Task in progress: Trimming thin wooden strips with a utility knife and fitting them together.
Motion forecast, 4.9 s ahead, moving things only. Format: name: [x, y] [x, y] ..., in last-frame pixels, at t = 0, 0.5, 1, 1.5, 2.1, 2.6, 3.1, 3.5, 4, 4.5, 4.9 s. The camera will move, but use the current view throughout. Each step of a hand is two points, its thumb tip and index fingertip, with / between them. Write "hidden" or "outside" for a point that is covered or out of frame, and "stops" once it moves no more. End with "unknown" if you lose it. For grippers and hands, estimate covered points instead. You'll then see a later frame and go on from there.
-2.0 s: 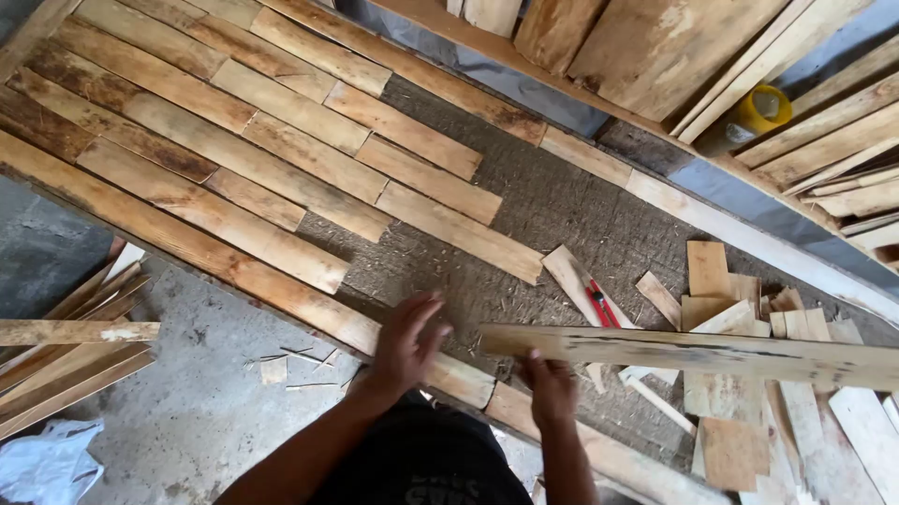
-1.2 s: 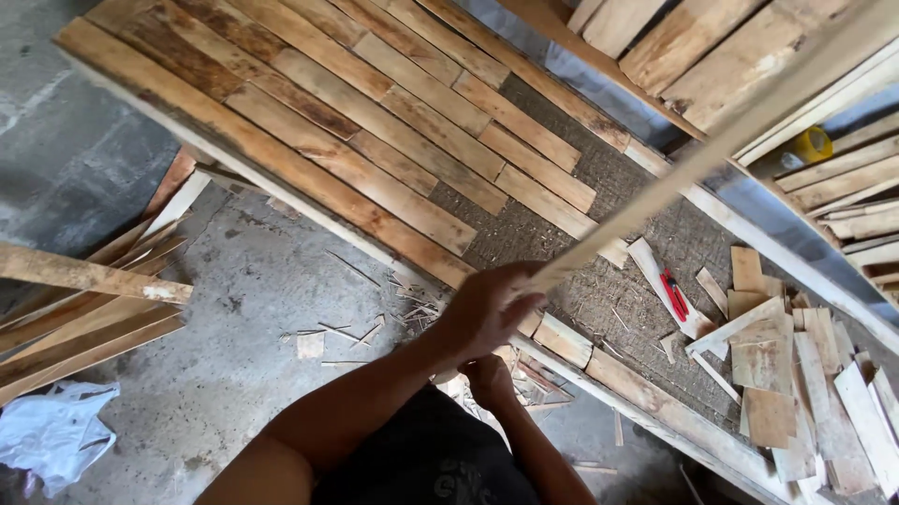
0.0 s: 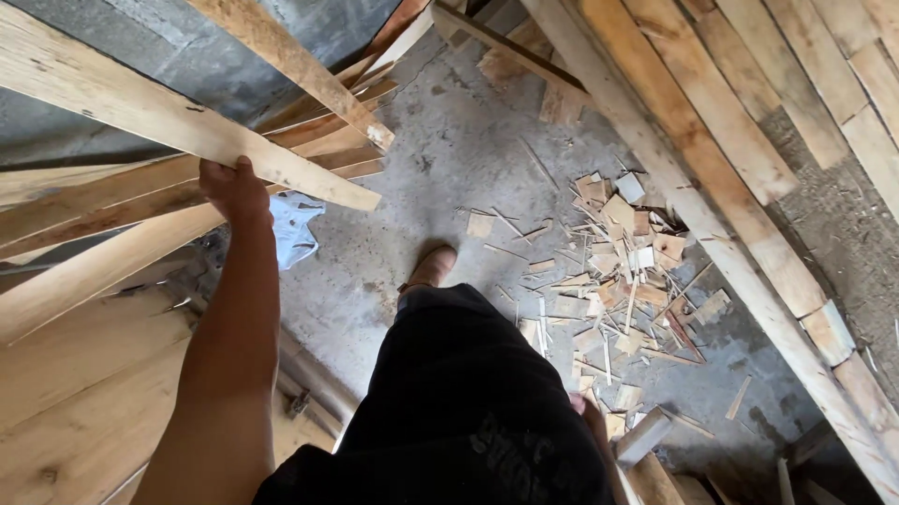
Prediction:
long wooden strip with dark streaks: [176, 123] [181, 88] [247, 96] [458, 191] stops
left hand: [246, 158]/[230, 143] [229, 121]/[211, 103] [189, 91]/[159, 74] [315, 199]/[307, 209] [408, 237]/[400, 234] [562, 331]/[555, 318] [772, 415]/[760, 404] [818, 397]/[805, 384] [826, 430]/[816, 415] [837, 427]/[830, 412] [840, 417]/[832, 402]
right hand: [568, 395]/[574, 385] [553, 331]/[561, 319] [550, 422]/[552, 410] [513, 404]/[520, 397] [503, 423]/[506, 418] [552, 471]/[554, 469] [722, 479]/[722, 469] [891, 498]/outside outside outside outside

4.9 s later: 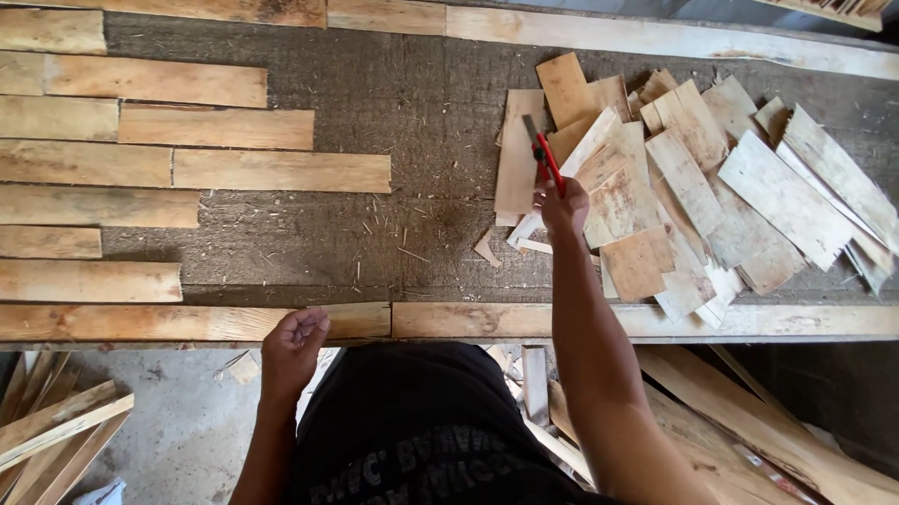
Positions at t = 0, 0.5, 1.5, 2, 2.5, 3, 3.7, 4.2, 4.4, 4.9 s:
red utility knife: [546, 159] [667, 233] [765, 232] [580, 165] [532, 169] [518, 179] [474, 209] [468, 215] [465, 216] [462, 230]
narrow rectangular wooden strip: [520, 151] [523, 148] [523, 148] [523, 148] [523, 148] [520, 132] [431, 183] stops
wide stained wooden sheet: [618, 189] [619, 203] [731, 127] [495, 211] [450, 207] [446, 200] [460, 194] stops
left hand: [324, 323]/[321, 312] [339, 318]/[335, 307] [361, 300]/[357, 287] [441, 231]/[440, 193] [417, 243]/[419, 235] [418, 234]/[419, 225] [419, 220]/[414, 213] [426, 220]/[421, 209] stops
right hand: [548, 179]/[548, 180] [623, 225]/[637, 226] [738, 204]/[736, 206] [551, 174]/[555, 170] [513, 191]/[536, 186] [517, 192]/[531, 193] [461, 231]/[465, 229] [455, 233]/[460, 234] [455, 235]/[462, 238] [459, 246]/[466, 244]

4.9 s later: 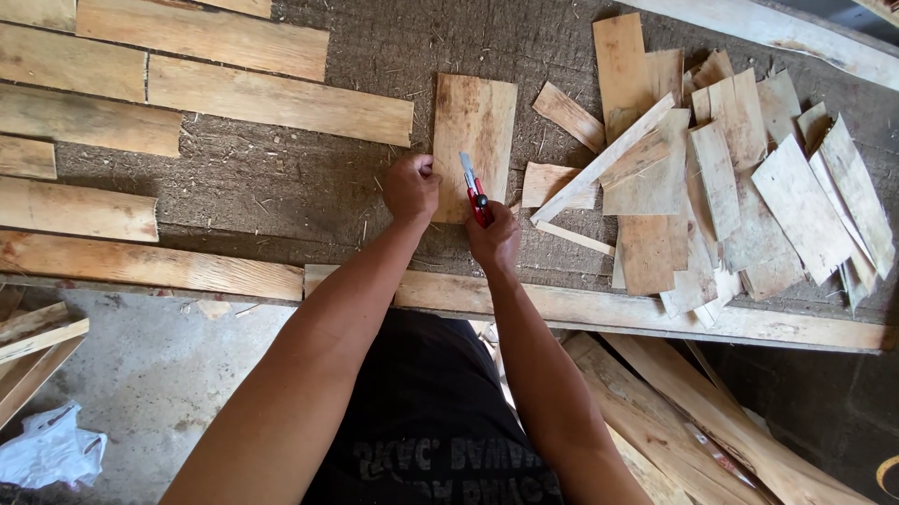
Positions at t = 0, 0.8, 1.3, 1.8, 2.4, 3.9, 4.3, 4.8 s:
red utility knife: [475, 194] [474, 198] [474, 197] [474, 197] [475, 197] [512, 198] [541, 176] [487, 114]
left hand: [438, 177]/[431, 163] [443, 177]/[434, 161] [437, 179]/[434, 163] [435, 176]/[435, 159] [438, 177]/[436, 159] [435, 168]/[434, 161] [444, 150]/[473, 125] [446, 165]/[463, 135]
right hand: [471, 215]/[479, 213] [465, 220]/[480, 210] [465, 222]/[480, 209] [464, 221]/[480, 210] [464, 220]/[482, 208] [485, 212]/[495, 204] [539, 182]/[526, 179] [493, 148]/[496, 106]

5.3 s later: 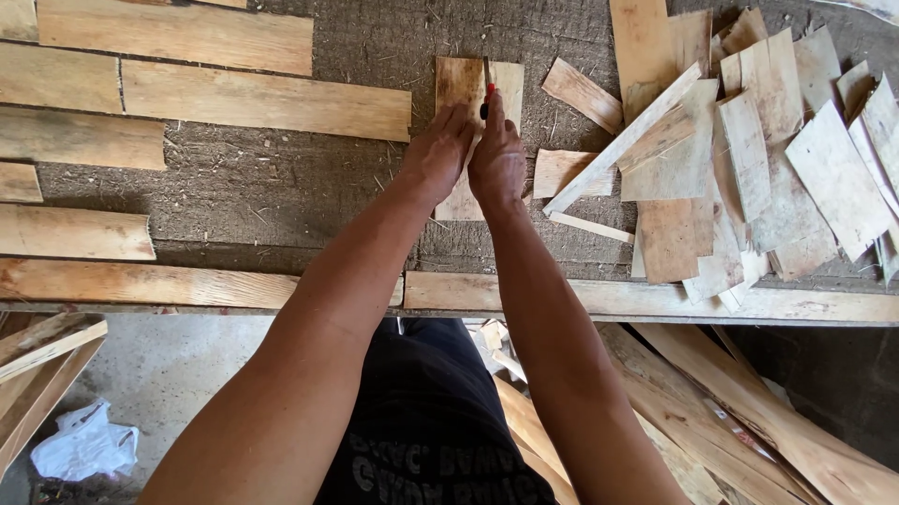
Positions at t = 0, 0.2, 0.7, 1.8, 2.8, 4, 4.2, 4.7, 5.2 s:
red utility knife: [489, 93] [489, 91] [489, 90] [485, 106] [486, 141] [485, 184] [487, 184] [486, 199] [487, 211]
left hand: [451, 150]/[473, 117] [448, 152]/[470, 119] [446, 149]/[470, 117] [463, 129]/[459, 100] [428, 152]/[474, 107] [473, 157]/[469, 110] [469, 160]/[471, 112] [478, 175]/[472, 106] [465, 195]/[473, 105]
right hand: [484, 129]/[503, 88] [484, 130]/[503, 88] [496, 133]/[499, 87] [496, 140]/[492, 106] [492, 174]/[491, 138] [494, 219]/[493, 186] [495, 219]/[493, 186] [495, 235]/[493, 201] [496, 253]/[495, 213]

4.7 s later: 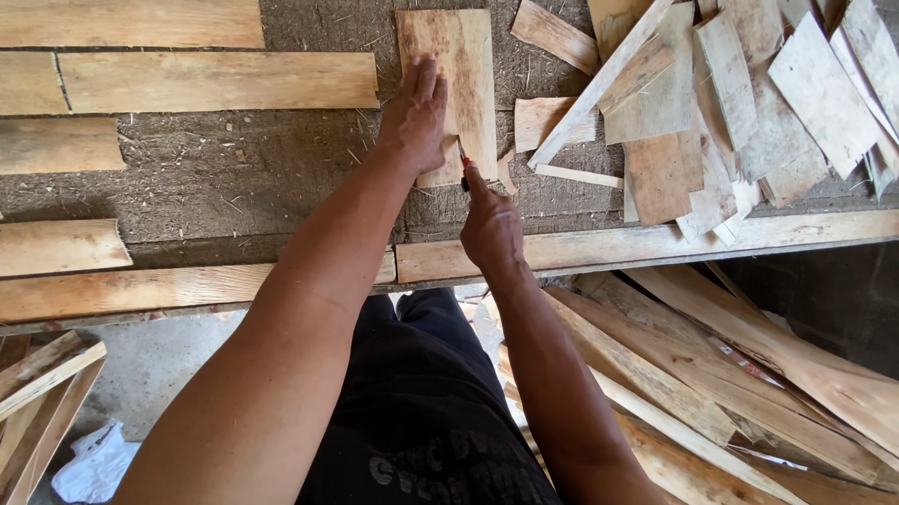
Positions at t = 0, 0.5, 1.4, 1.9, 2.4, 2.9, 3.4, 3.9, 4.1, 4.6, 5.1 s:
red utility knife: [465, 164] [468, 177] [470, 204] [473, 226] [468, 54] [460, 41] [458, 35] [459, 49] [459, 56] [462, 79] [463, 124]
left hand: [455, 141]/[439, 67] [444, 164]/[440, 65] [435, 156]/[444, 62] [431, 156]/[442, 66] [435, 160]/[438, 66] [438, 159]/[438, 63] [435, 154]/[438, 65] [432, 154]/[438, 67] [434, 160]/[440, 69] [433, 158]/[440, 70] [426, 134]/[443, 69]
right hand: [478, 201]/[473, 166] [482, 219]/[476, 178] [485, 247]/[479, 203] [487, 263]/[483, 223] [478, 94]/[475, 46] [476, 89]/[472, 33] [470, 84]/[467, 32] [477, 95]/[465, 43] [476, 94]/[466, 56] [473, 115]/[465, 80] [477, 162]/[470, 124]

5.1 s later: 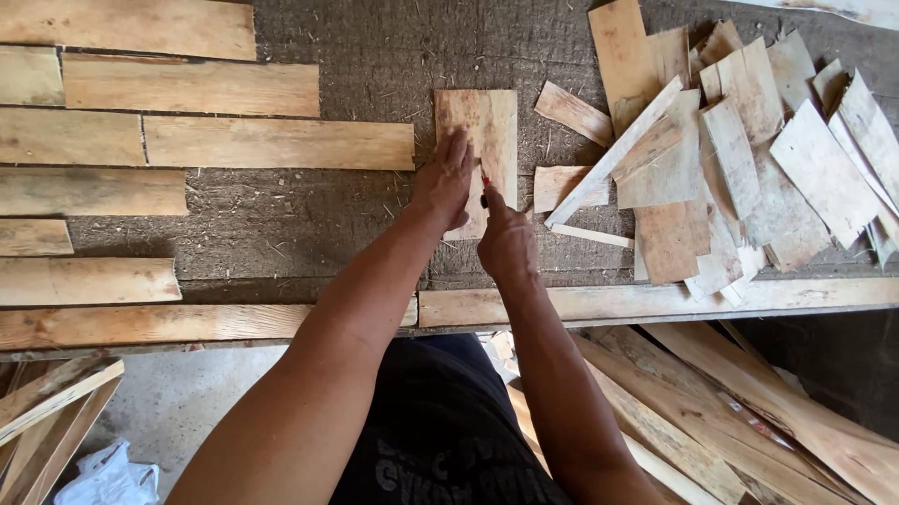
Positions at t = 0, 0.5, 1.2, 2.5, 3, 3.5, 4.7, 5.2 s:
red utility knife: [485, 185] [487, 216] [510, 180] [483, 122] [485, 208] [515, 201] [502, 173] [503, 187]
wide stained wooden sheet: [478, 163] [477, 165] [480, 164] [477, 159] [479, 163] [507, 156] stops
left hand: [450, 191]/[469, 137] [446, 190]/[468, 132] [460, 215]/[468, 136] [456, 213]/[464, 138] [467, 187]/[468, 135] [445, 192]/[464, 133] [431, 204]/[429, 194] [450, 192]/[447, 189]
right hand: [496, 219]/[491, 186] [498, 252]/[492, 217] [516, 208]/[516, 174] [494, 152]/[487, 114] [502, 240]/[493, 203] [520, 238]/[520, 196] [442, 220]/[489, 180] [453, 214]/[485, 183]

